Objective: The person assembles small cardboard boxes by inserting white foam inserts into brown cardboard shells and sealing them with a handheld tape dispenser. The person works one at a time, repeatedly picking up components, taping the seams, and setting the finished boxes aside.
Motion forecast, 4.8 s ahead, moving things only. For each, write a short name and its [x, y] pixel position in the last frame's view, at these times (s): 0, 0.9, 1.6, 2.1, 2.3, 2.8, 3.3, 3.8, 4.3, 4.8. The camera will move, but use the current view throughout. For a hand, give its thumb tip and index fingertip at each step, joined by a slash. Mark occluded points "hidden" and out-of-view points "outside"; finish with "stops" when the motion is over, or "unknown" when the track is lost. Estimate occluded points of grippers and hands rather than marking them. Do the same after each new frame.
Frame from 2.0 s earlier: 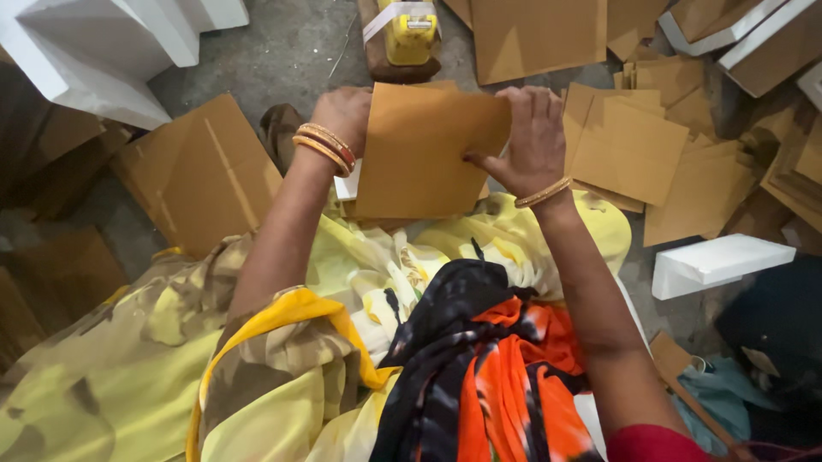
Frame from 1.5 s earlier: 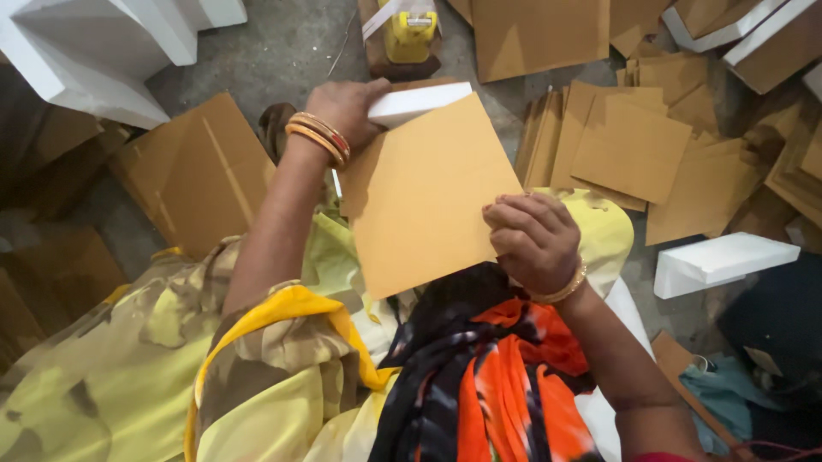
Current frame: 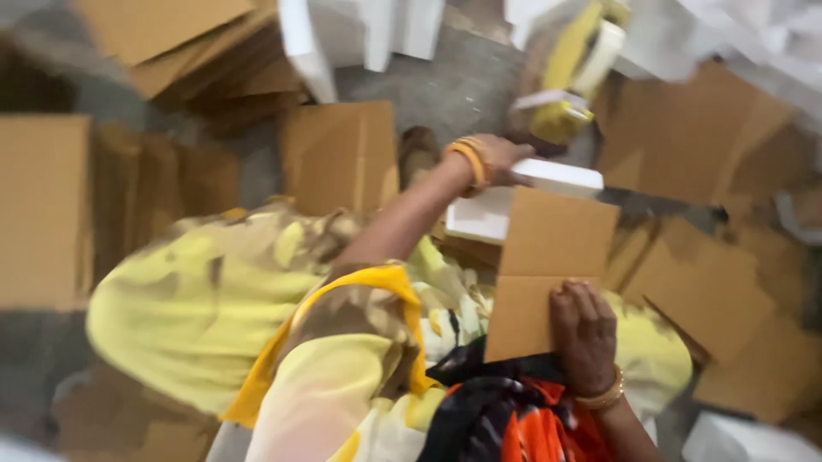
creased brown cardboard sheet: [550, 273] [501, 220] [512, 212] [519, 218] [527, 222] [591, 248] [667, 176] stops
white L-shaped foam insert: [514, 193] [558, 183] [561, 165] [545, 156] [548, 153] [527, 179] [549, 179] [555, 177] [551, 179] [549, 167]
brown cardboard liner sheet: [704, 289] [704, 289] [704, 289] [704, 289] [704, 289] [704, 289] [704, 289] [725, 295] [734, 303] [527, 213]
left hand: [530, 184]/[529, 153] [532, 193]/[526, 168] [529, 165]/[527, 145] [548, 167]/[533, 138] [544, 167]/[534, 137] [534, 175]/[533, 142] [541, 173]/[543, 140] [542, 173]/[540, 141] [540, 171]/[542, 142] [540, 175]/[545, 146]
right hand: [558, 307]/[554, 284] [468, 249]/[498, 191] [473, 237]/[486, 196] [532, 265]/[516, 239] [547, 273]/[531, 248] [626, 291]/[620, 270] [688, 270]/[726, 245] [729, 308]/[785, 274] [800, 330]/[812, 315] [576, 211]/[572, 208]

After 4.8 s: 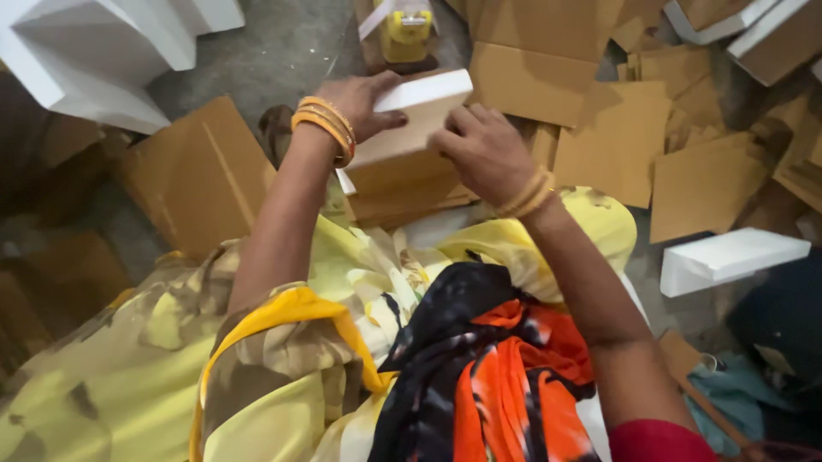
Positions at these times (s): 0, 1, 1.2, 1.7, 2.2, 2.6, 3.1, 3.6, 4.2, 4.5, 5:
white L-shaped foam insert: [411, 105] [405, 109] [405, 108] [389, 100] [387, 92] [387, 90] [389, 87] [386, 81] [399, 107] [396, 107] [414, 105]
brown cardboard liner sheet: [411, 164] [403, 157] [403, 156] [397, 148] [397, 143] [394, 144] [402, 141] [399, 138] [410, 150] [404, 152] [414, 152]
left hand: [404, 118]/[396, 83] [391, 134]/[384, 95] [378, 124]/[380, 90] [366, 112]/[365, 82] [365, 101]/[365, 80] [371, 110]/[365, 83] [374, 114]/[369, 80] [380, 109]/[370, 81] [385, 122]/[382, 96] [380, 126]/[382, 97] [361, 123]/[359, 91]
right hand: [450, 147]/[445, 146] [412, 129]/[446, 80] [412, 126]/[445, 90] [433, 120]/[435, 74] [420, 33]/[419, 42] [419, 113]/[419, 115] [442, 105]/[444, 79] [412, 53]/outside [423, 94]/[420, 65] [414, 90]/[417, 62] [467, 94]/[452, 57]

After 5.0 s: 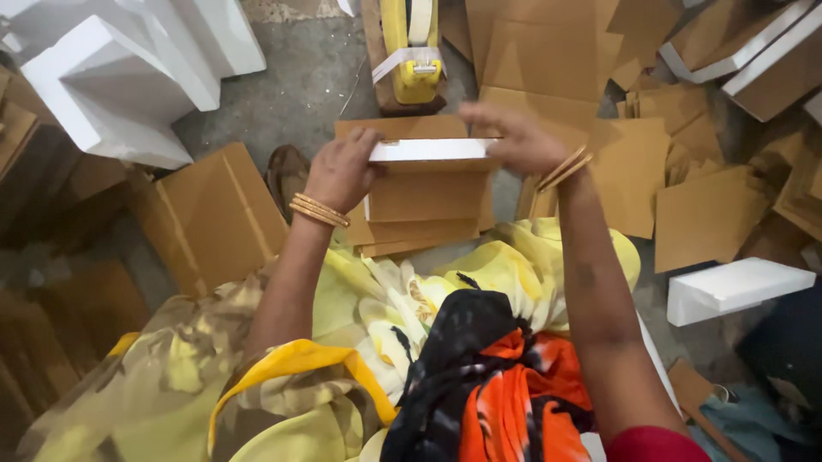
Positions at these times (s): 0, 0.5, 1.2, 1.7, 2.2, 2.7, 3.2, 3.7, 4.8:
white L-shaped foam insert: [430, 151] [439, 145] [459, 131] [445, 136] [452, 161] [451, 156] [462, 159] [457, 132] [417, 144]
brown cardboard liner sheet: [426, 190] [435, 187] [466, 167] [448, 180] [451, 198] [453, 199] [452, 201] [459, 174] [420, 181]
left hand: [379, 167]/[378, 139] [396, 162]/[395, 136] [418, 152]/[409, 123] [414, 162]/[407, 125] [407, 180]/[404, 146] [428, 187]/[425, 147] [413, 181]/[407, 150] [433, 163]/[421, 123] [401, 152]/[405, 122]
right hand: [480, 141]/[466, 107] [431, 111]/[432, 114] [416, 173]/[415, 168] [417, 96]/[432, 55] [420, 130]/[431, 74] [427, 132]/[414, 115] [430, 180]/[431, 147] [481, 175]/[486, 162] [478, 121]/[483, 106]

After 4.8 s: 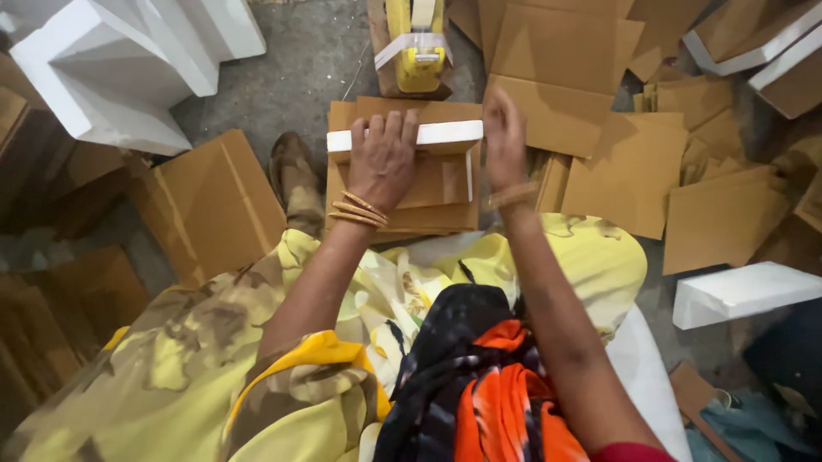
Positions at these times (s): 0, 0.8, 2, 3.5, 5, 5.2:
white L-shaped foam insert: [421, 135] [423, 123] [415, 135] [431, 147] [461, 131] [456, 126]
brown cardboard liner sheet: [424, 173] [426, 167] [419, 176] [432, 185] [456, 172] [449, 166]
left hand: [405, 143]/[410, 111] [408, 131]/[410, 115] [400, 143]/[410, 118] [382, 153]/[389, 132] [418, 157]/[408, 119] [417, 152]/[406, 116]
right hand: [487, 112]/[492, 95] [449, 154]/[449, 152] [432, 104]/[449, 46] [442, 50]/[442, 64] [432, 85]/[449, 35] [425, 85]/[443, 32]

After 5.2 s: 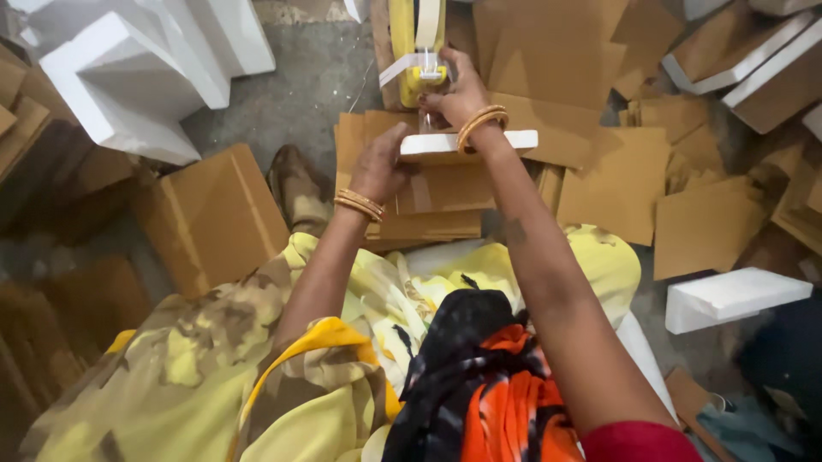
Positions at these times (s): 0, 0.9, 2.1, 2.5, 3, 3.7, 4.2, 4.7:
white L-shaped foam insert: [456, 144] [457, 161] [447, 165] [331, 148] hidden hidden hidden hidden
brown cardboard liner sheet: [450, 182] [450, 193] [445, 204] [358, 176] hidden hidden hidden hidden
stack of brown cardboard sheets: [417, 223] [417, 223] [417, 223] [417, 223] [417, 223] [381, 192] [398, 181] [420, 190]
left hand: [418, 169]/[408, 134] [421, 179]/[414, 145] [421, 193]/[409, 166] [325, 184]/[300, 161] outside [362, 206]/[348, 182] [373, 204]/[348, 166] [405, 215]/[371, 163]
right hand: [425, 105]/[441, 55] [428, 124]/[439, 94] [422, 120]/[424, 108] [494, 131]/[492, 136] [473, 149]/[479, 141] [498, 171]/[514, 158] [517, 175]/[536, 164] [485, 194]/[494, 174]

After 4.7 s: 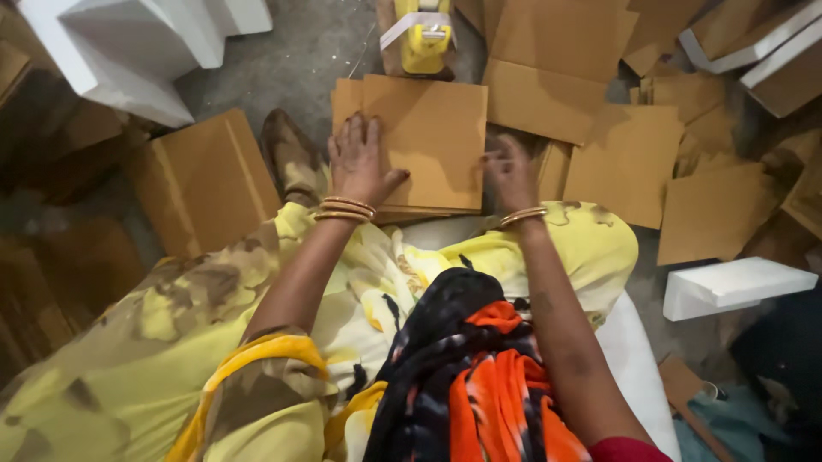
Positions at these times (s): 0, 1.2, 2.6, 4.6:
stack of brown cardboard sheets: [421, 148] [429, 121] [418, 143] [416, 118]
left hand: [405, 174]/[372, 118] [391, 144]/[358, 81] [399, 171]/[376, 152] [397, 116]/[393, 72]
right hand: [488, 157]/[499, 136] [471, 167]/[471, 142] [452, 158]/[460, 142] outside

